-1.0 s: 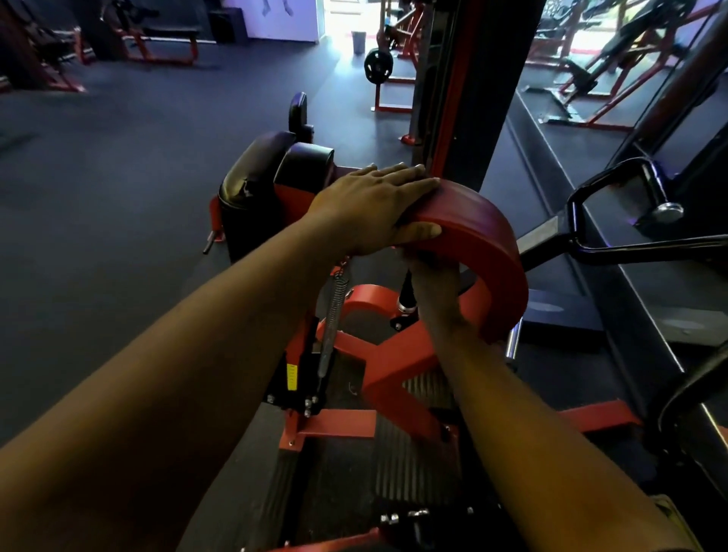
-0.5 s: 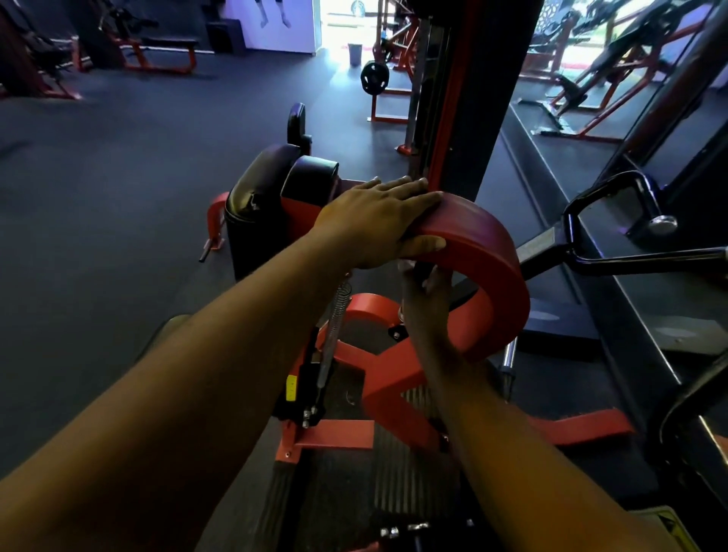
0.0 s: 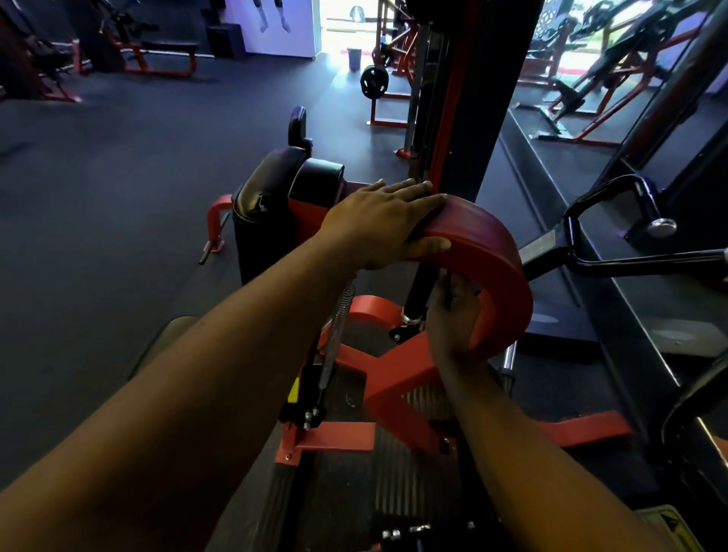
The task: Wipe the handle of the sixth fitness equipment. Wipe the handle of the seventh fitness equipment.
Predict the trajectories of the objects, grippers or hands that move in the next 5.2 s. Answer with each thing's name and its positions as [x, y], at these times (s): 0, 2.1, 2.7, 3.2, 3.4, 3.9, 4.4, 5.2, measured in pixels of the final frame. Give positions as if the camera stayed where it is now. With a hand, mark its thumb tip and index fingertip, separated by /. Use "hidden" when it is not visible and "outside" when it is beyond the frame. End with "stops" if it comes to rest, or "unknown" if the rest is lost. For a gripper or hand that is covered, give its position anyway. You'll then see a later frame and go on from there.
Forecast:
crumpled white wipe: hidden [412, 339] [227, 504] outside outside outside outside outside
left hand: [450, 242]/[445, 187] [423, 259]/[410, 211] outside/[150, 515] outside outside outside outside outside
right hand: [443, 274]/[441, 266] [414, 342]/[408, 327] [228, 493]/[223, 498] outside outside outside outside outside

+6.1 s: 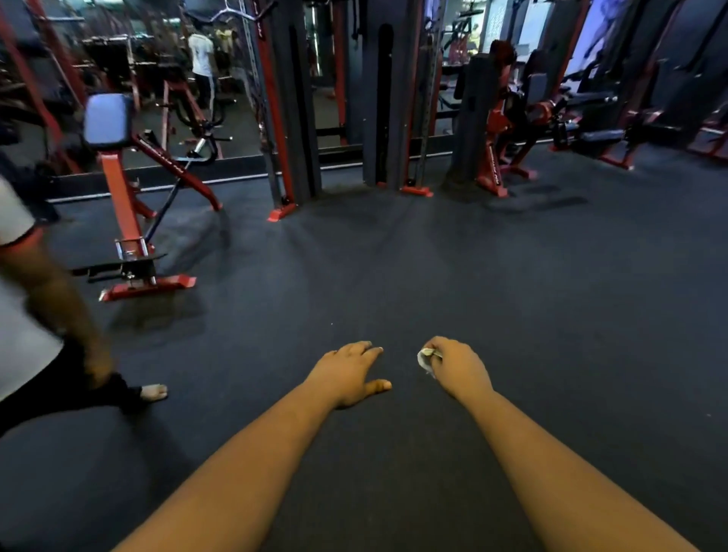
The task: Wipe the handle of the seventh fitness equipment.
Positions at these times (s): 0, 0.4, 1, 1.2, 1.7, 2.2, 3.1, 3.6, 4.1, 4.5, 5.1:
crumpled white wipe: [427, 360] [427, 272] [424, 186] [422, 164] [434, 125] [438, 95] [458, 57] [469, 37] [472, 28] [479, 16] [484, 9]
left hand: [389, 381]/[378, 342] [399, 280]/[392, 260] [404, 191]/[400, 179] [401, 167]/[399, 158] [416, 127]/[415, 118] [424, 97]/[423, 88] [448, 58]/[449, 49] [461, 30]/[461, 20] [457, 17]/[458, 11] [459, 17]/[457, 9] [470, 16]/[465, 10]
right hand: [436, 361]/[424, 358] [433, 269]/[426, 270] [430, 185]/[425, 186] [426, 163]/[422, 164] [437, 121]/[436, 122] [440, 92]/[438, 92] [459, 56]/[458, 57] [470, 38]/[470, 36] [474, 29]/[473, 25] [482, 20]/[480, 14] [487, 14]/[486, 8]

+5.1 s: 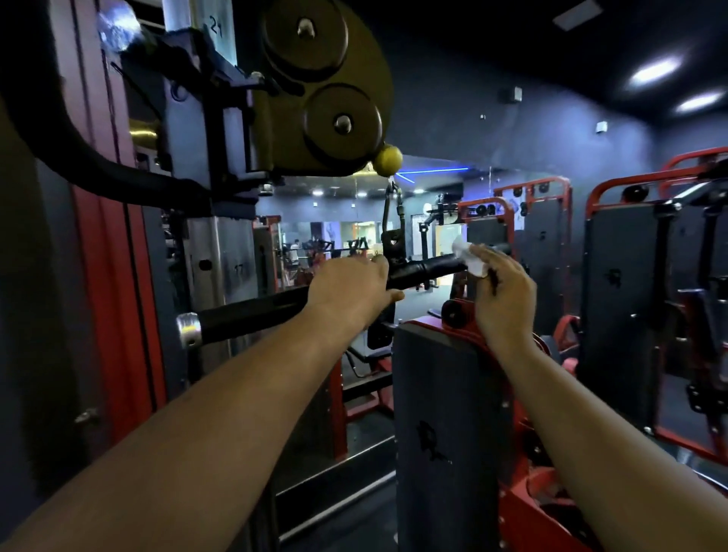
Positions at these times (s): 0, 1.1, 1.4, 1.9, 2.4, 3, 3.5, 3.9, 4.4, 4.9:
crumpled white wipe: [469, 256] [472, 259] [438, 269] [456, 267] [477, 265] [489, 248] [411, 261] [409, 258] [496, 239] [430, 257]
right hand: [489, 278]/[476, 249] [490, 273]/[475, 253] [450, 279]/[437, 259] [467, 271]/[453, 257] [493, 272]/[478, 258] [496, 269]/[490, 248] [432, 289]/[419, 263] [428, 289]/[417, 263] [501, 267]/[498, 238] [449, 275]/[436, 253]

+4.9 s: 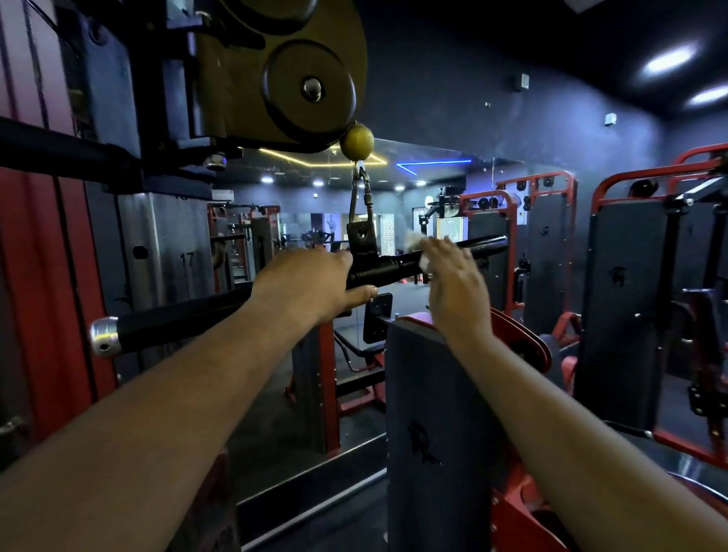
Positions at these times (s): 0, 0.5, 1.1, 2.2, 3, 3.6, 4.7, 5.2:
crumpled white wipe: [419, 248] [431, 261] [494, 270] [446, 253] [419, 255] [387, 263] [475, 239] [405, 253]
right hand: [440, 269]/[426, 244] [443, 270]/[428, 250] [502, 262]/[493, 259] [442, 283]/[443, 251] [433, 257]/[414, 247] [398, 262]/[379, 251] [495, 265]/[481, 243] [440, 290]/[418, 254]

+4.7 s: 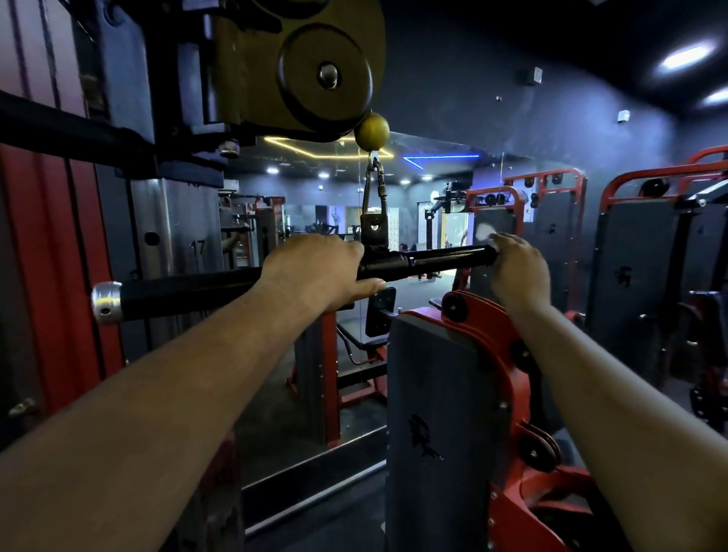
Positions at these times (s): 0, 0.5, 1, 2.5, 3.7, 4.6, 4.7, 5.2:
crumpled white wipe: [486, 234] [415, 247] [466, 240] [484, 206] [517, 215] [489, 260] [468, 262] [468, 279]
left hand: [381, 283]/[346, 254] [380, 281]/[345, 256] [381, 283]/[346, 253] [380, 282]/[342, 260] [388, 281]/[351, 260] [392, 283]/[353, 258] [396, 282]/[356, 260] [381, 286]/[343, 256]
right hand: [505, 261]/[492, 238] [449, 285]/[428, 248] [478, 242]/[462, 239] [507, 228]/[490, 207] [531, 230]/[526, 213] [488, 255]/[485, 250] [461, 256]/[457, 248] [462, 278]/[464, 271]

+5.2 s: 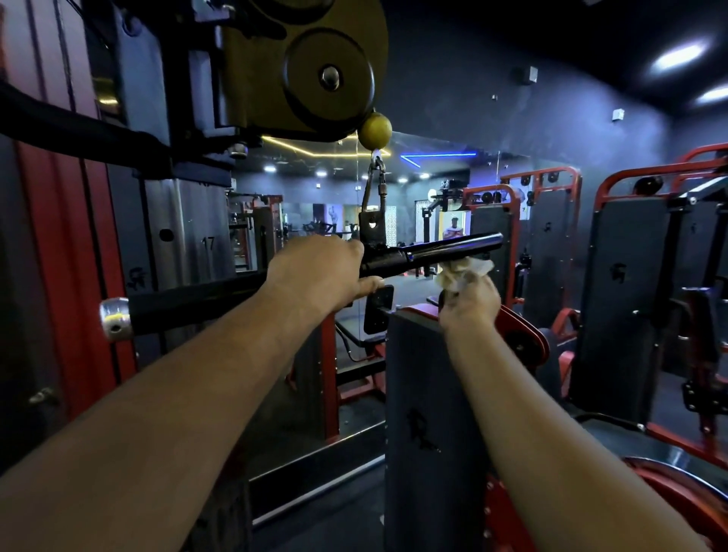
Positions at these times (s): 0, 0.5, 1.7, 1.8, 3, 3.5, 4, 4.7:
crumpled white wipe: [463, 273] [465, 279] [406, 242] [396, 245] [326, 264] [356, 260] [357, 273] [335, 289]
black straight cable bar handle: [375, 263] [376, 262] [373, 262] [370, 261] [351, 268] [373, 263] [364, 265] [348, 275]
left hand: [381, 279]/[344, 252] [383, 276]/[348, 253] [372, 277]/[343, 248] [365, 281]/[341, 242] [242, 353]/[230, 301] [261, 373]/[241, 332] [252, 378]/[233, 341] [242, 388]/[235, 331]
right hand: [457, 273]/[459, 266] [470, 275]/[468, 272] [408, 266]/[404, 242] [396, 271]/[393, 243] [340, 288]/[324, 266] [367, 274]/[355, 248] [370, 297]/[361, 269] [340, 309]/[330, 278]

